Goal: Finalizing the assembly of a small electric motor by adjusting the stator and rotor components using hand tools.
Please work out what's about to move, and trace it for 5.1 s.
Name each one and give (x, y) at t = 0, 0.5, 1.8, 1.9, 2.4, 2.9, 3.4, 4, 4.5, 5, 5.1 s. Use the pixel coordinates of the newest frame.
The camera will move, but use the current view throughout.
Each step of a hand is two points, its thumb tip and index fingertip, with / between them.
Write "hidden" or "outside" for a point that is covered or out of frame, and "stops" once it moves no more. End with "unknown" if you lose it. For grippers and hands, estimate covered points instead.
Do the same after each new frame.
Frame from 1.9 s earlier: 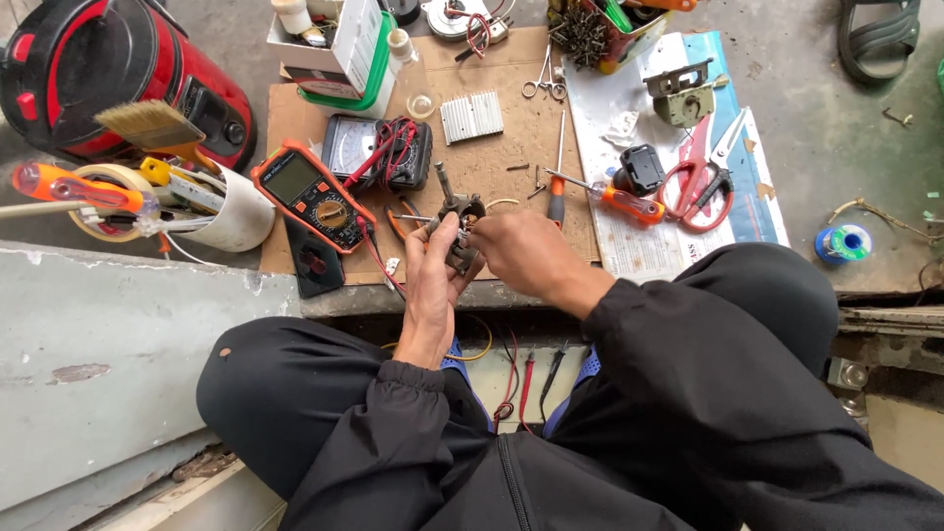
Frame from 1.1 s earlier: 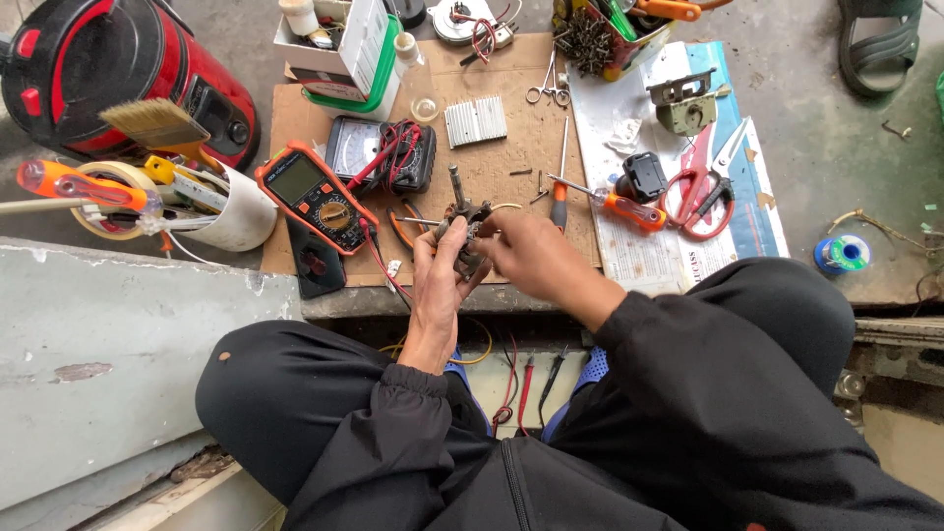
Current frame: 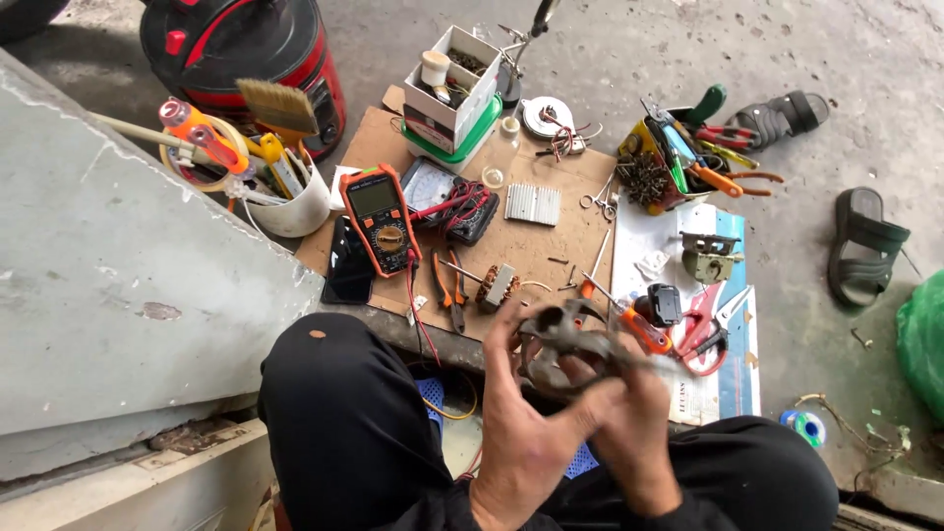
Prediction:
round metal motor housing with shaft: (568, 350) (583, 369) (527, 324) (521, 315) (480, 292) (501, 297) (513, 303) (515, 297) (519, 309) (521, 318) (523, 320)
metal tweezers with white wad: hidden hidden (548, 340) (540, 340) (549, 350) (545, 347) (551, 344) (571, 344) (622, 354) (581, 351) (579, 352)
left hand: (618, 399)/(525, 298) (605, 433)/(584, 312) (548, 336)/(518, 306) (534, 321)/(509, 301) (437, 263)/(488, 295) (444, 266)/(516, 294) (447, 267)/(528, 289) (465, 272)/(518, 285) (538, 350)/(506, 275) (537, 360)/(514, 289) (538, 363)/(514, 290)
right hand: (571, 376)/(588, 343) (615, 374)/(579, 371) (539, 342)/(541, 368) (539, 347)/(536, 360) (554, 356)/(538, 363) (560, 353)/(541, 351) (560, 354)/(540, 346) (574, 348)/(559, 383) (632, 377)/(608, 381) (590, 379)/(580, 368) (590, 381)/(581, 372)

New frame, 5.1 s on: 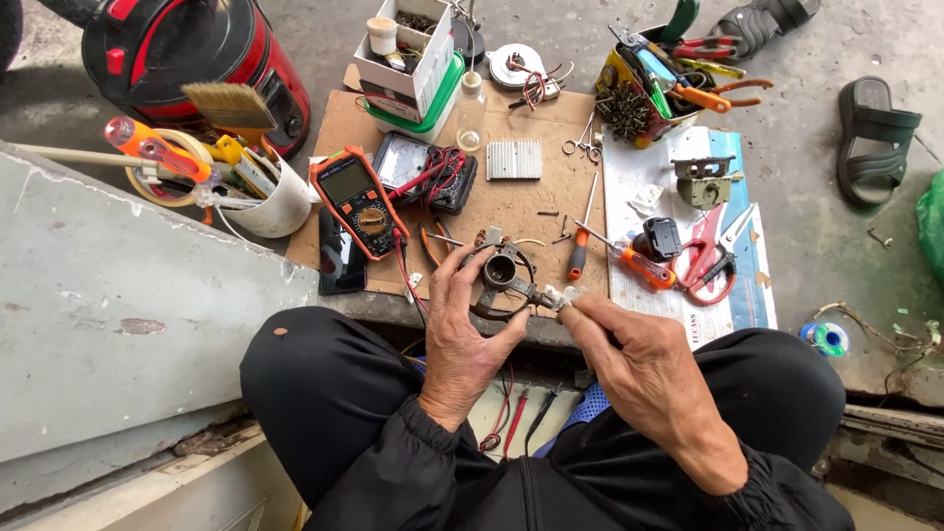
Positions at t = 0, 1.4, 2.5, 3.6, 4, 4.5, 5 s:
round metal motor housing with shaft: (503, 277) (519, 297) (518, 318) (526, 325) (530, 319) (494, 267) (534, 222)
metal tweezers with white wad: (558, 299) hidden hidden hidden (552, 321) (597, 297) (593, 258)
left hand: (525, 317)/(489, 250) (516, 326)/(525, 273) (515, 348)/(528, 294) (516, 356)/(540, 307) (516, 344)/(545, 302) (490, 285)/(515, 256) (550, 255)/(535, 200)
right hand: (571, 326)/(563, 319) (545, 292)/(559, 283) (580, 323)/(565, 315) (552, 329)/(554, 317) (562, 328)/(583, 336) (624, 301)/(633, 343) (607, 274)/(599, 294)

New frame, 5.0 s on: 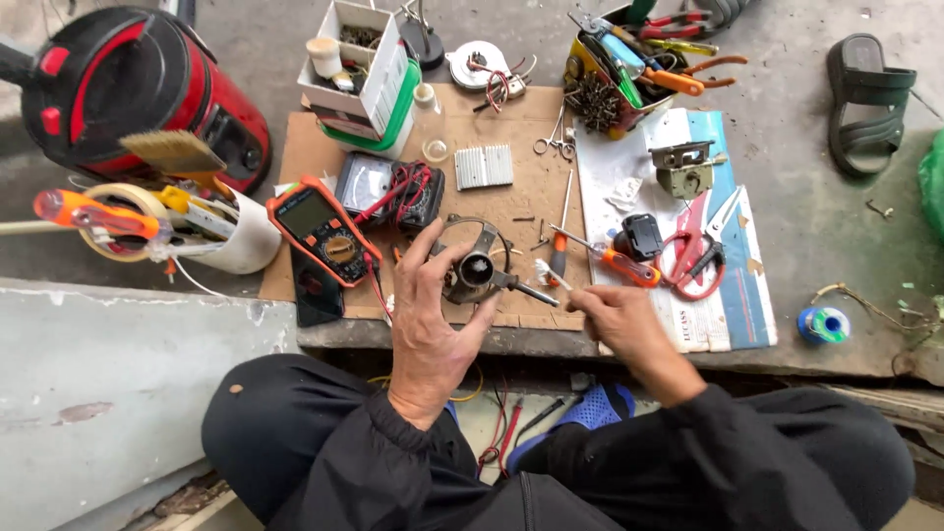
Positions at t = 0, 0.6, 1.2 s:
metal tweezers with white wad: (558, 280) (555, 295) (508, 302)
left hand: (499, 297)/(470, 245) (427, 249)/(461, 254) (436, 276)/(478, 271)
right hand: (573, 296)/(567, 317) (568, 318)/(565, 303) (534, 332)/(533, 307)

